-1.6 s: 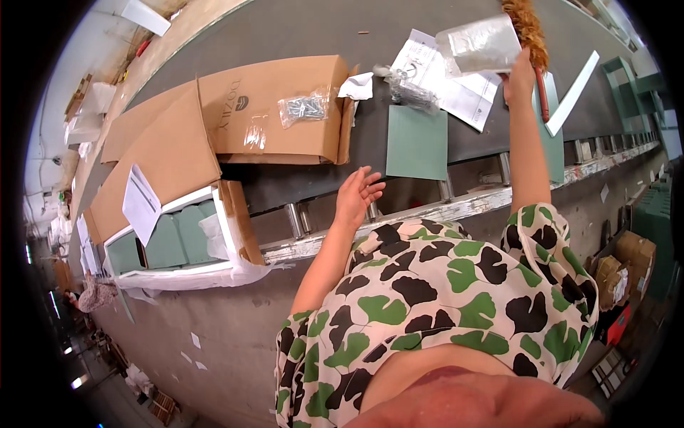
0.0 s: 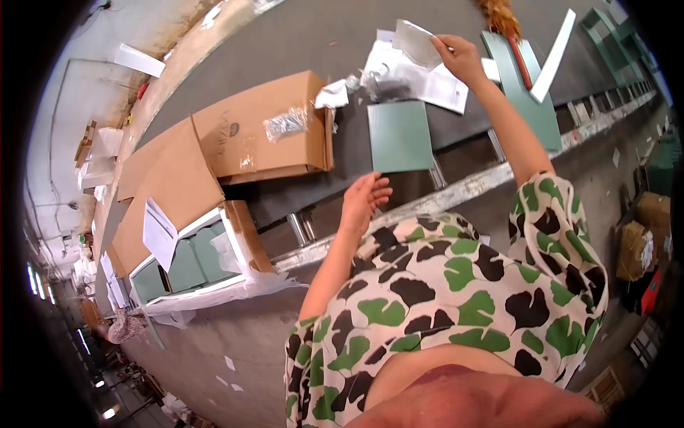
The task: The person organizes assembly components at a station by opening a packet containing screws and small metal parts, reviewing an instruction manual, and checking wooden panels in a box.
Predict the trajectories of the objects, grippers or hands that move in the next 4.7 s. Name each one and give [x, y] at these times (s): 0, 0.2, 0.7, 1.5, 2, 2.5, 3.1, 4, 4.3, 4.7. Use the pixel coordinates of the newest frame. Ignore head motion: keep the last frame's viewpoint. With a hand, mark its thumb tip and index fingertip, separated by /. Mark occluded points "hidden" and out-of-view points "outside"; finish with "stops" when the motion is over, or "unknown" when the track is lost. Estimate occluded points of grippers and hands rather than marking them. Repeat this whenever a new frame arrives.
white foil hardware pouch: [417, 44] [415, 32] [416, 139] [360, 142] [355, 136] stops
white instruction manual: [422, 77] [422, 77] [422, 77] [422, 77] [422, 77] [422, 77] [423, 29] [367, 146] [388, 150] [430, 144]
left hand: [369, 176]/[379, 175] [361, 182]/[371, 180] [351, 172]/[374, 168] [347, 163]/[347, 159] [339, 173]/[347, 174] [343, 189]/[350, 187] [343, 182]/[349, 177] [353, 152]/[359, 147] [381, 152]/[388, 143] [415, 163]/[394, 122]
right hand: [441, 41]/[440, 39] [432, 29]/[434, 28] [446, 111]/[443, 117] [417, 136]/[415, 140] [437, 142]/[435, 141] [467, 65]/[472, 50] outside [460, 106]/[441, 102] [443, 144]/[419, 146] [458, 165]/[456, 154]

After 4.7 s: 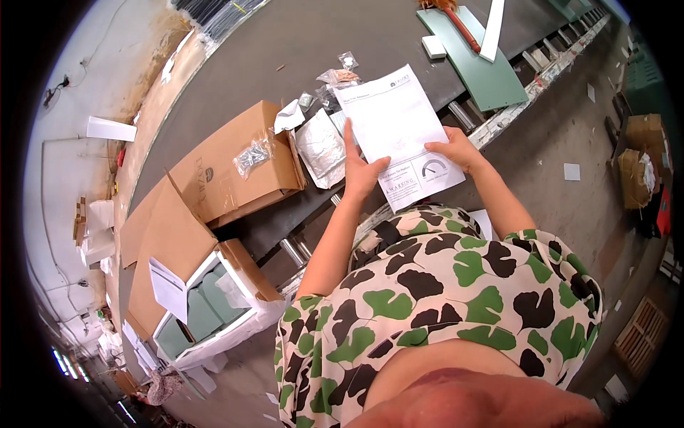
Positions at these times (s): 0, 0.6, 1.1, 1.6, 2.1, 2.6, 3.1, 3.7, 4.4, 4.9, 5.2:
white instruction manual: [398, 135] [369, 130] [368, 131] [365, 132] [368, 132] [380, 139] [383, 107] [374, 118] [397, 152] [440, 141] [431, 113]
left hand: [385, 157]/[354, 125] [403, 151]/[373, 139] [401, 150]/[370, 138] [398, 150]/[367, 139] [389, 149]/[369, 143] [316, 156]/[325, 161] [329, 156]/[298, 142] [371, 157]/[354, 137] [394, 174]/[392, 158] [428, 164]/[403, 140] [413, 141]/[399, 115]
right hand: [428, 146]/[424, 136] [393, 177]/[399, 123] [389, 179]/[398, 125] [386, 179]/[394, 127] [390, 167]/[394, 128] [441, 130]/[437, 120] [430, 116]/[420, 104] [426, 118]/[418, 105] [432, 160]/[430, 134] [466, 153]/[466, 140] [458, 117]/[456, 107]

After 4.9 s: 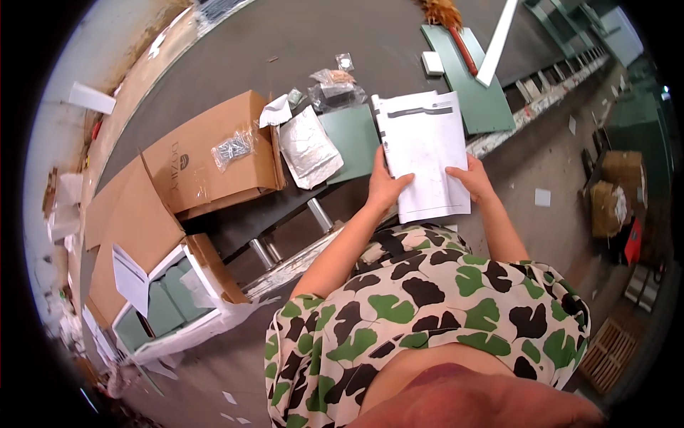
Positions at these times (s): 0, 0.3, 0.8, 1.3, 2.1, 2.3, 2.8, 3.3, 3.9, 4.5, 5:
white instruction manual: [424, 155] [418, 126] [410, 121] stops
left hand: [410, 177]/[387, 150] [397, 153]/[387, 124] unknown
right hand: [449, 169]/[449, 156] [444, 134]/[443, 123] [440, 119]/[440, 99] [424, 128]/[416, 115] [419, 129]/[414, 112] [420, 129]/[415, 112] [418, 128]/[417, 112] [426, 136]/[434, 131] [432, 144]/[438, 135] [404, 166]/[404, 152] [457, 147]/[466, 135]

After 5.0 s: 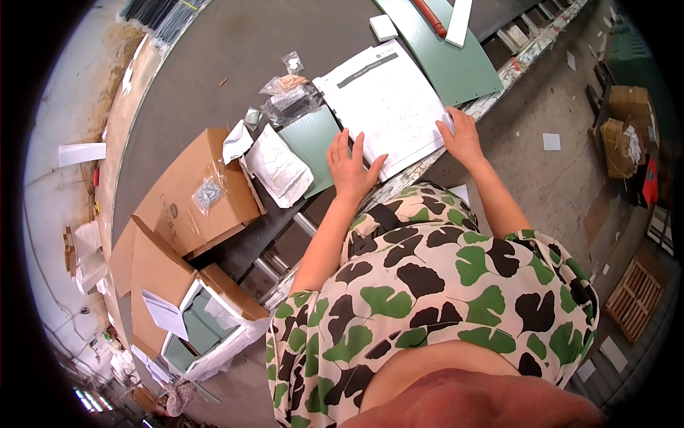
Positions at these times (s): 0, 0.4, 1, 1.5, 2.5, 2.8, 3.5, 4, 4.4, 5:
white instruction manual: [385, 107] [387, 112] [405, 97] [401, 98] [372, 97] [370, 96] [370, 95] [372, 98] [382, 93] [368, 109]
left hand: [381, 157]/[362, 136] [382, 163]/[359, 140] [436, 176]/[429, 139] [411, 148]/[381, 121] [407, 118]/[406, 117] [407, 119]/[407, 117] [404, 117]/[407, 119] [401, 116]/[405, 122] [372, 119]/[376, 124] [312, 154]/[312, 158]
right hand: [439, 124]/[448, 108] [440, 124]/[444, 113] [438, 126]/[432, 119] [441, 121]/[440, 113] [404, 142]/[410, 110] [402, 144]/[409, 112] [404, 142]/[410, 111] [412, 133]/[412, 111] [431, 123]/[430, 107] [443, 121]/[443, 109]

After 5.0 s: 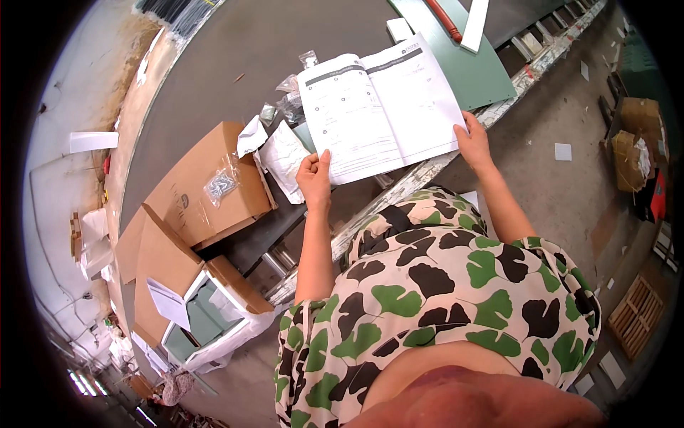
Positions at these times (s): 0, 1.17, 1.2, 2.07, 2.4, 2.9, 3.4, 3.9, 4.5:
white instruction manual: [383, 110] [394, 114] [394, 114] [401, 113] stops
small clear bag of white caps: [308, 59] [308, 59] [308, 59] [308, 59] [364, 55] [327, 48] [336, 54] [345, 61] [339, 68]
left hand: [326, 152]/[325, 156] [351, 170]/[349, 178] [352, 171]/[350, 179] [383, 153]/[368, 128] [380, 157]/[366, 131] [367, 160]/[356, 132] [370, 159]/[360, 142] [401, 159]/[391, 132] [400, 160]/[388, 133]
right hand: [456, 126]/[456, 114] [394, 127]/[394, 104] [388, 129]/[385, 106] [383, 87]/[376, 81] [370, 61]/[369, 46] [340, 59]/[340, 56] [348, 133]/[345, 123] [355, 65]/[355, 59] [373, 73]/[375, 61]

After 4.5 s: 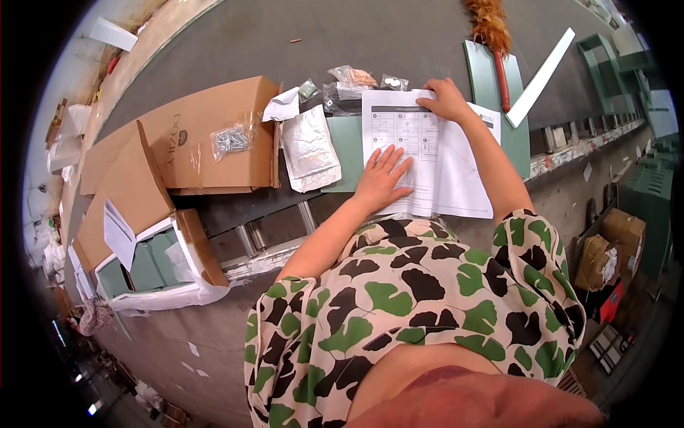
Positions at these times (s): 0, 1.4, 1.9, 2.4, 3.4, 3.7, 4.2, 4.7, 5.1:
left hand: [409, 190]/[410, 161] [374, 130]/[371, 113] [416, 196]/[418, 166] [397, 177]/[380, 145] [404, 198]/[391, 153] [397, 199]/[384, 161] stops
right hand: [421, 102]/[426, 92] [426, 116]/[422, 97] [413, 126]/[417, 109] [414, 152]/[420, 131] [399, 145]/[404, 123] [401, 146]/[404, 125] [406, 133]/[406, 116] [357, 106]/[350, 92] [364, 101]/[357, 91]

